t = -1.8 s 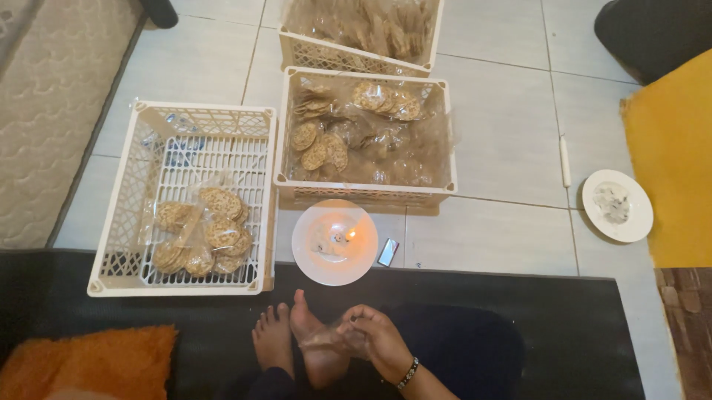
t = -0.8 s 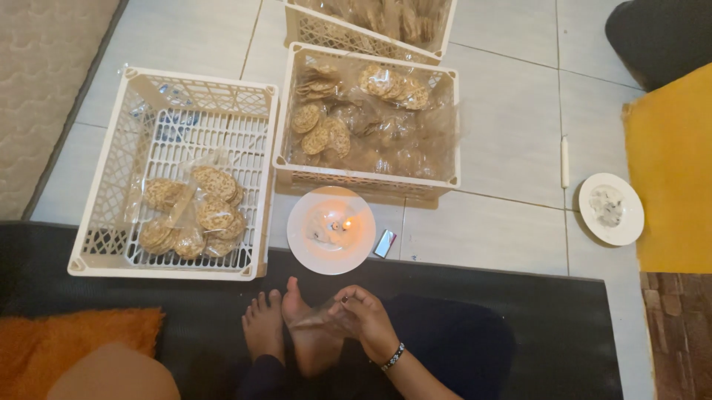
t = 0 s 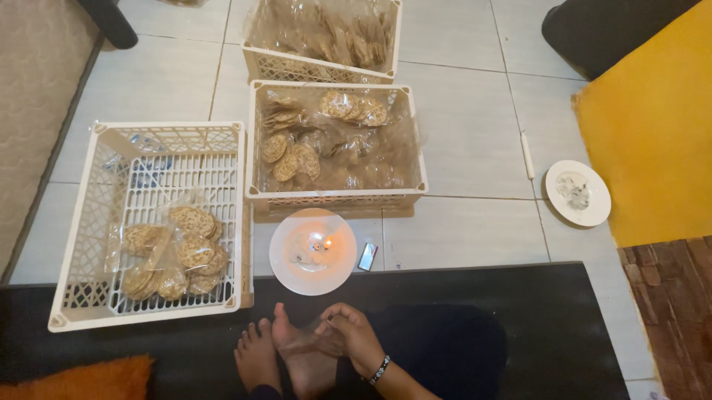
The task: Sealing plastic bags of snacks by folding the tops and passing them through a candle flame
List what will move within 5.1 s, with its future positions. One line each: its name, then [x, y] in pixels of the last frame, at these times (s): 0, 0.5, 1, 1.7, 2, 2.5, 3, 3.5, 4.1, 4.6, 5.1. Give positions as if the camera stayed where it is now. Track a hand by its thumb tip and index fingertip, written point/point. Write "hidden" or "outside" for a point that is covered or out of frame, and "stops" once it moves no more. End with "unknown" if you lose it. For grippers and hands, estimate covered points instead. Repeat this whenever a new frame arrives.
clear plastic bag of round crackers: [318, 341] [323, 332] [331, 333] [328, 325] [329, 317] [306, 320] [319, 319] stops
left hand: [268, 335]/[262, 327] [324, 337]/[329, 301] [308, 332]/[313, 336] [301, 332]/[311, 332] [304, 324]/[310, 325] [283, 296]/[290, 296] [295, 304]/[300, 306] [308, 308]/[318, 304] [296, 297]/[309, 299] [302, 297]/[306, 295] [307, 304]/[314, 302]
right hand: [327, 321]/[325, 320] [330, 318]/[319, 320] [349, 319]/[341, 322] [347, 304]/[341, 302] [347, 293]/[340, 294] [322, 295]/[316, 293] [340, 287]/[332, 284] [338, 287]/[334, 286] [329, 291]/[324, 284] [337, 288]/[331, 290] [342, 290]/[335, 290]

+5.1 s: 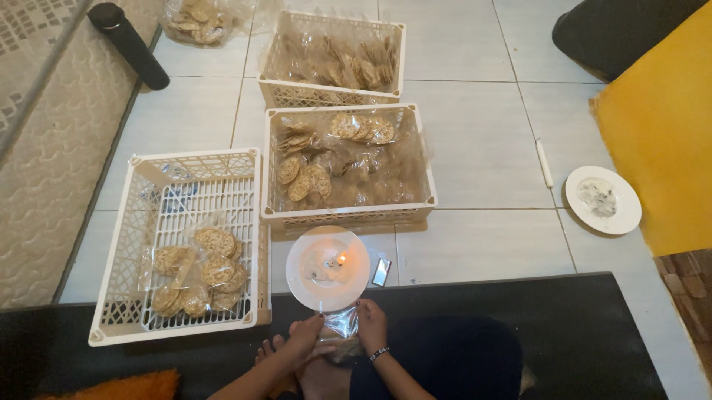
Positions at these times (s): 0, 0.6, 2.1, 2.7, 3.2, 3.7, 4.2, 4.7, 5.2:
left hand: [325, 318]/[333, 316] [317, 313]/[328, 316] [318, 315]/[324, 314] [316, 318]/[321, 308] [324, 322]/[327, 316] stops

